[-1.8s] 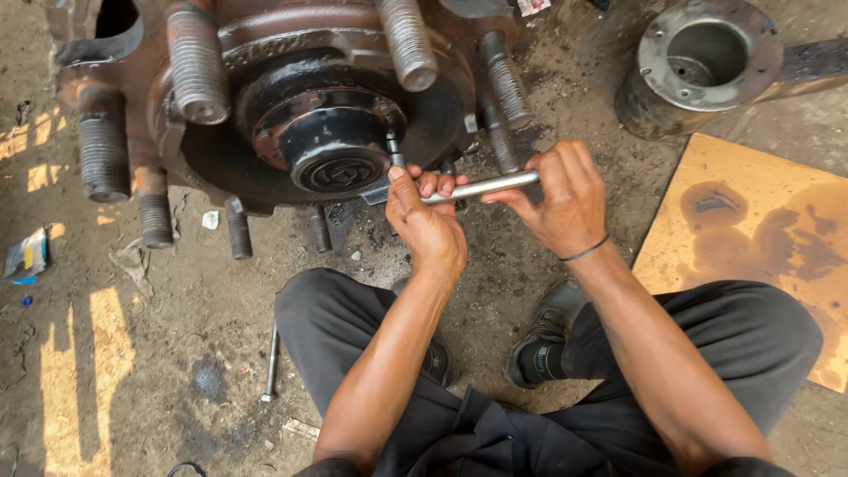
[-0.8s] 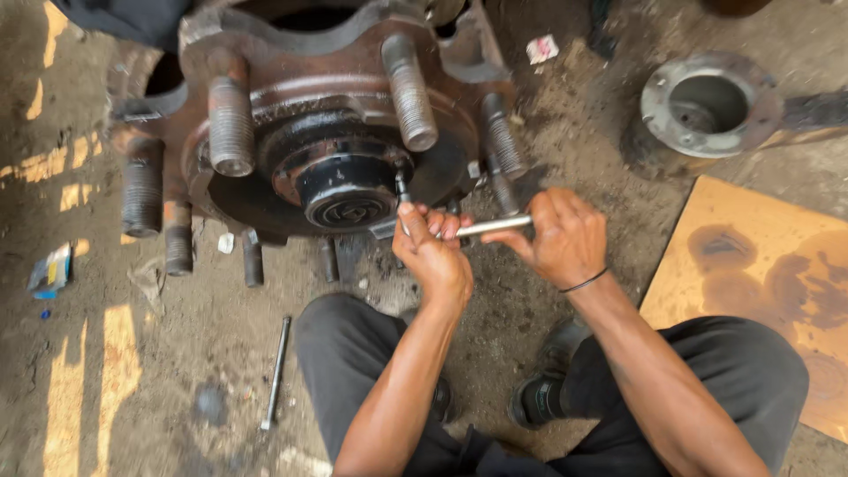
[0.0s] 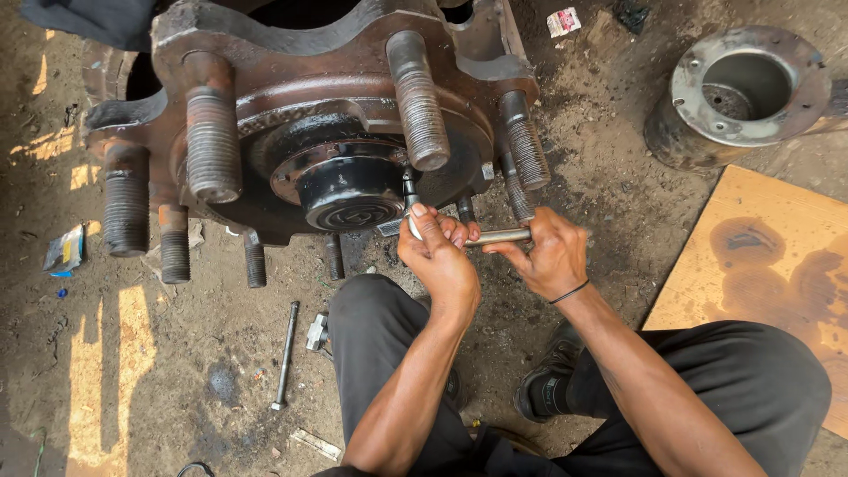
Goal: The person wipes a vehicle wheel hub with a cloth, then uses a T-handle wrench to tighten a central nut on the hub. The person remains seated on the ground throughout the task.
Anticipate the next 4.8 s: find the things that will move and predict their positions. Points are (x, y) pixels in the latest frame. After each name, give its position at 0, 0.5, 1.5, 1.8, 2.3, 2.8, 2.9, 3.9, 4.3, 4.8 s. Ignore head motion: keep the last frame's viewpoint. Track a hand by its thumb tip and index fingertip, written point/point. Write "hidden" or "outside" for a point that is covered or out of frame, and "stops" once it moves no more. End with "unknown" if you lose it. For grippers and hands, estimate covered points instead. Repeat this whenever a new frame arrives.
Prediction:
L-shaped steel socket wrench: (477, 238) (465, 236) (485, 201) (475, 170) (476, 187) (474, 178) (472, 187) (438, 194) (497, 237) (505, 215)
studded wheel hub: (347, 172) (354, 166) (330, 172) (330, 172) (330, 172) (324, 176) (323, 176) (355, 159) (335, 178) (335, 178)
left hand: (415, 207)/(437, 215) (422, 198)/(437, 210) (379, 178)/(423, 174) (365, 158)/(413, 154) (363, 161)/(404, 179) (354, 166)/(391, 178) (350, 167)/(388, 181) (436, 172)/(455, 202) (421, 193)/(449, 208) (425, 173)/(451, 191)
right hand: (483, 248)/(531, 234) (473, 244)/(497, 237) (515, 213)/(603, 182) (496, 181)/(575, 133) (487, 200)/(587, 151) (479, 204)/(585, 141) (480, 207)/(584, 148) (485, 233)/(498, 216) (512, 250)/(569, 232) (518, 224)/(584, 211)

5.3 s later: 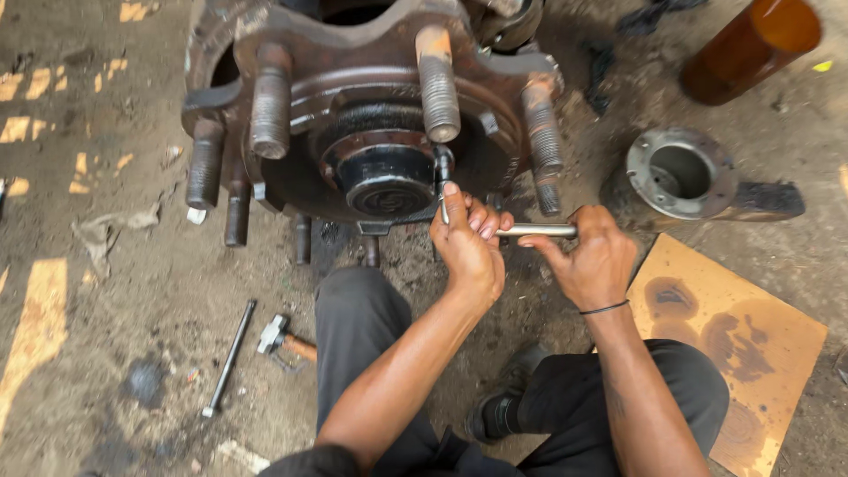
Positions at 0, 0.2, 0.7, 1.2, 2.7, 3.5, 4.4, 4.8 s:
L-shaped steel socket wrench: (514, 229) (518, 232) (507, 242) (448, 217) (526, 214) (448, 201) (538, 205) (533, 222)
left hand: (444, 186)/(467, 206) (451, 190)/(474, 211) (452, 191)/(471, 216) (456, 193)/(466, 217) (441, 163)/(468, 189) (458, 175)/(470, 201) (450, 169)/(469, 193) (461, 173)/(473, 198)
right hand: (520, 243)/(576, 234) (526, 243)/(584, 232) (511, 244)/(549, 246) (487, 252)/(497, 252) (530, 227)/(601, 206) (495, 240)/(504, 233) (551, 212)/(628, 184) (544, 237)/(617, 228)

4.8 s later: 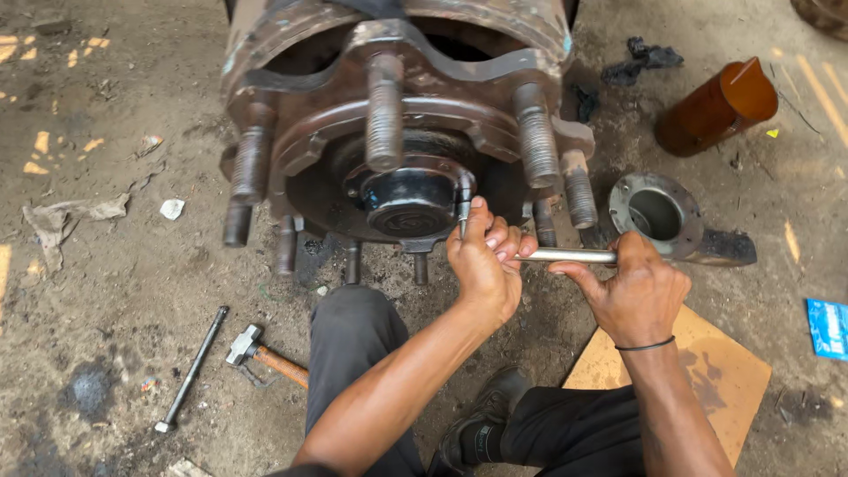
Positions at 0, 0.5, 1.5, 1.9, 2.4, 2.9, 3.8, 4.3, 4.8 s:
L-shaped steel socket wrench: (541, 254) (537, 257) (517, 274) (496, 280) (501, 277) (516, 261) (504, 273) (489, 279) (539, 237)
studded wheel hub: (411, 188) (405, 188) (395, 190) (394, 192) (406, 188) (406, 188) (403, 194) (413, 175) (413, 175)
left hand: (476, 200)/(485, 226) (471, 205)/(475, 230) (472, 215)/(476, 254) (460, 223)/(463, 254) (459, 219)/(462, 247) (469, 212)/(469, 239) (462, 220)/(466, 248) (462, 228)/(465, 248) (483, 183)/(486, 207)
right hand: (549, 270)/(617, 267) (541, 273)/(609, 264) (513, 282)/(559, 285) (487, 284)/(521, 290) (504, 286)/(543, 290) (526, 270)/(582, 271) (507, 282)/(535, 282) (505, 286)/(525, 289) (559, 242)/(609, 250)

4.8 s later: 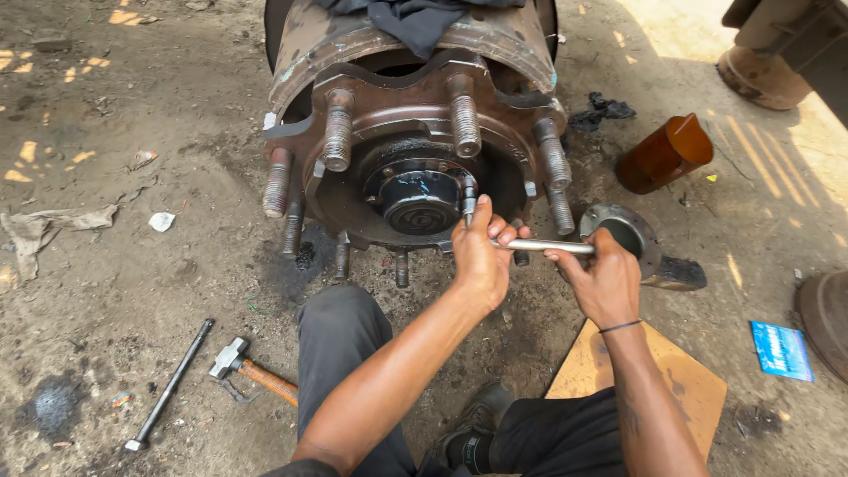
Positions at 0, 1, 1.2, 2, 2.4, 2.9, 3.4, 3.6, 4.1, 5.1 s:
L-shaped steel socket wrench: (530, 245) (509, 273) (491, 277) (522, 259) (519, 266) (508, 276) (511, 276) (504, 282) (483, 293) (533, 233)
studded wheel hub: (421, 188) (410, 205) (407, 200) (416, 195) (411, 202) (400, 202) (404, 199) (403, 207) (391, 211) (420, 181)
left hand: (483, 197)/(484, 217) (481, 214)/(485, 241) (477, 217)/(481, 242) (476, 217)/(472, 238) (474, 222)/(470, 239) (466, 229)/(462, 251) (474, 225)/(470, 252) (469, 229)/(465, 256) (461, 238)/(461, 264) (486, 185)/(484, 208)
right hand: (547, 251)/(588, 258) (517, 281)/(526, 283) (491, 283)/(495, 278) (538, 266)/(580, 261) (530, 276)/(577, 269) (512, 288)/(557, 285) (517, 281)/(557, 286) (509, 283)/(541, 292) (485, 297)/(502, 304) (554, 240)/(605, 237)

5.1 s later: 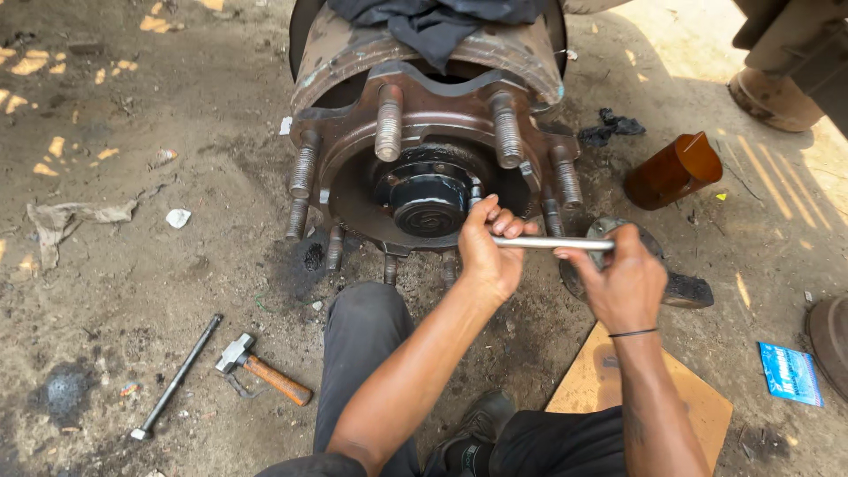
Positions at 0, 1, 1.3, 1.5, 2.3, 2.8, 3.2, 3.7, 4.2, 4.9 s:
L-shaped steel socket wrench: (537, 242) (524, 252) (478, 236) (478, 235) (535, 251) (538, 252) (535, 257) (525, 264) (471, 239) (505, 359)
studded wheel hub: (429, 188) (424, 202) (422, 204) (421, 200) (427, 198) (421, 201) (423, 201) (418, 209) (413, 199) (421, 198)
left hand: (493, 195)/(490, 216) (475, 217)/(490, 247) (485, 224)/(492, 254) (485, 217)/(489, 246) (475, 209)/(490, 238) (468, 218)/(484, 248) (474, 216)/(488, 246) (473, 221)/(481, 254) (476, 231)/(480, 262) (488, 294)/(495, 322)
right hand: (558, 250)/(608, 249) (512, 280)/(532, 292) (473, 308)/(492, 303) (475, 292)/(479, 288) (543, 274)/(588, 275) (523, 288)/(572, 292) (530, 280)/(573, 285) (505, 286)/(537, 302) (486, 292)/(490, 304) (513, 378)/(521, 395)

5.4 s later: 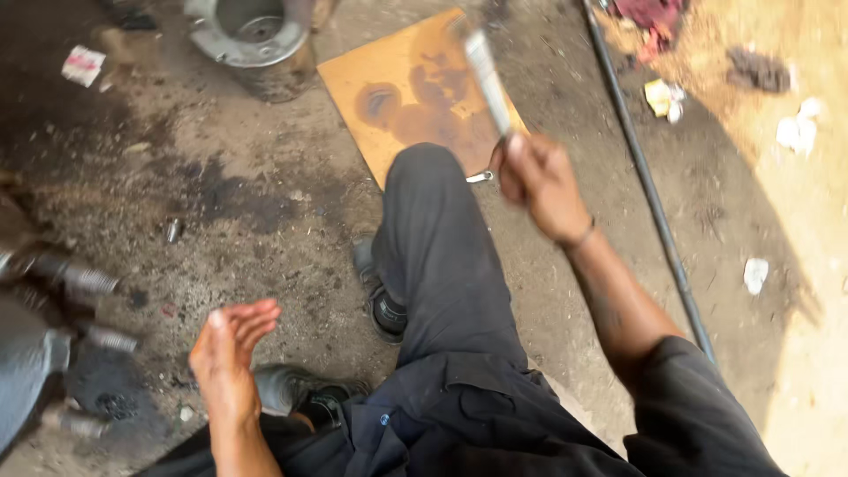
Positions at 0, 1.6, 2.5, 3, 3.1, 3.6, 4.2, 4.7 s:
L-shaped steel socket wrench: (488, 82) hidden hidden (416, 123) stops
dark cloth: hidden hidden (96, 416) (264, 364) (194, 378) outside (238, 462) (253, 467)
thin long T-handle wrench: hidden hidden hidden hidden (456, 264) (456, 264) (453, 258) (478, 266)
left hand: (217, 316)/(253, 310) (149, 449)/(162, 438) unknown
right hand: (515, 144)/(502, 170) (364, 51)/(379, 45) (277, 217)/(258, 202) (298, 427)/(246, 397) (263, 468)/(216, 414) (438, 355)/(403, 352) (472, 306)/(480, 297) (514, 314)/(530, 327)

